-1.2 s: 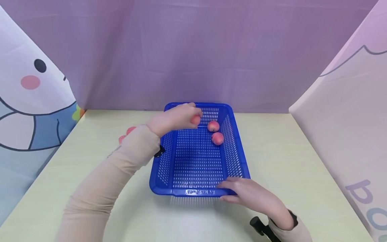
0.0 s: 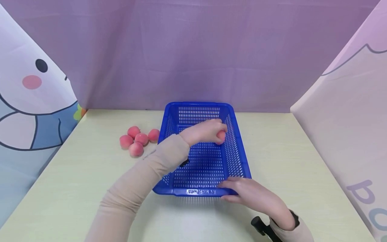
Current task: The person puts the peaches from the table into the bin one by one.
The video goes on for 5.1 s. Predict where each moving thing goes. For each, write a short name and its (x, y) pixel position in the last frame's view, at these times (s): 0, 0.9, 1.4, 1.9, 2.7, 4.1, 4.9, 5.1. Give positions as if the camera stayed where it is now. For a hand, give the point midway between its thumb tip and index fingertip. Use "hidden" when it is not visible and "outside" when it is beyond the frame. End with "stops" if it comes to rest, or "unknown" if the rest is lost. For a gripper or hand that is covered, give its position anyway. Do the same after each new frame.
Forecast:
pink peach: (221, 136) (223, 145) (224, 150) (223, 152) (223, 154) (219, 153) stops
left hand: (224, 138) (224, 147) (225, 151) (224, 154) (223, 157) (224, 155) (223, 147) (224, 145)

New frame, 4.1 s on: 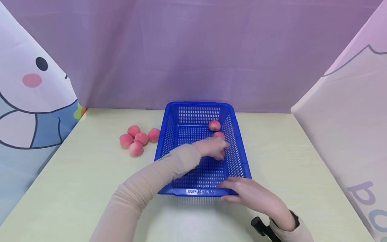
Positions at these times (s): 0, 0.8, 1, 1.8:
left hand: (225, 155) (224, 147) (224, 146) (218, 139)

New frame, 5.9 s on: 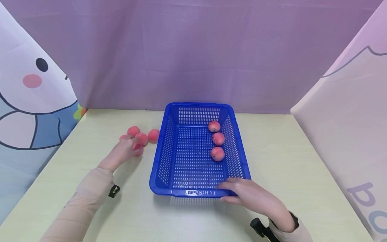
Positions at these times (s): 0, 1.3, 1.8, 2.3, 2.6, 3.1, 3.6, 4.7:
pink peach: (138, 150) (138, 149) (138, 149) (137, 148) (138, 144) (142, 139) (148, 133) (181, 129)
left hand: (139, 145) (140, 149) (139, 147) (139, 149) (140, 146) (145, 140) (148, 135) (184, 130)

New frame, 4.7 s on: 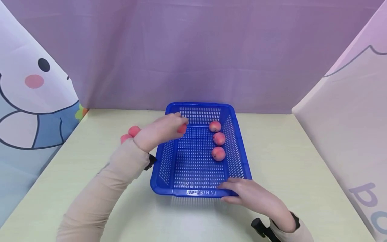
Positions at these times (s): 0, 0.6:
pink peach: (181, 129) (202, 137)
left hand: (185, 130) (206, 138)

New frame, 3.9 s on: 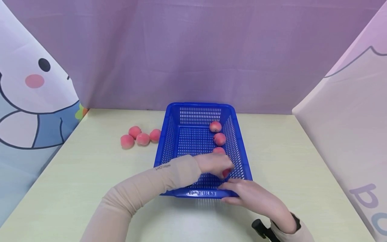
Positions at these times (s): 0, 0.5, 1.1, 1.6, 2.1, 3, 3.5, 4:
left hand: (224, 177) (224, 178) (224, 178) (223, 178) (223, 174) (215, 162) (208, 152) (193, 141)

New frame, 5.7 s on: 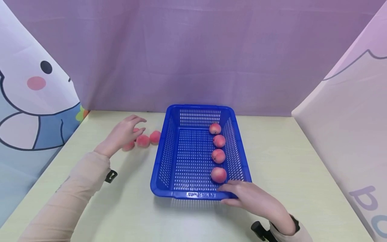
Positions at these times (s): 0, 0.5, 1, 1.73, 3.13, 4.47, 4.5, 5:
pink peach: (128, 145) (128, 145) (128, 145) (129, 142) (128, 142) (130, 129) (131, 128) (142, 123)
left hand: (143, 126) (136, 132) (133, 137) (131, 142) (131, 143) (132, 130) (132, 130) (144, 124)

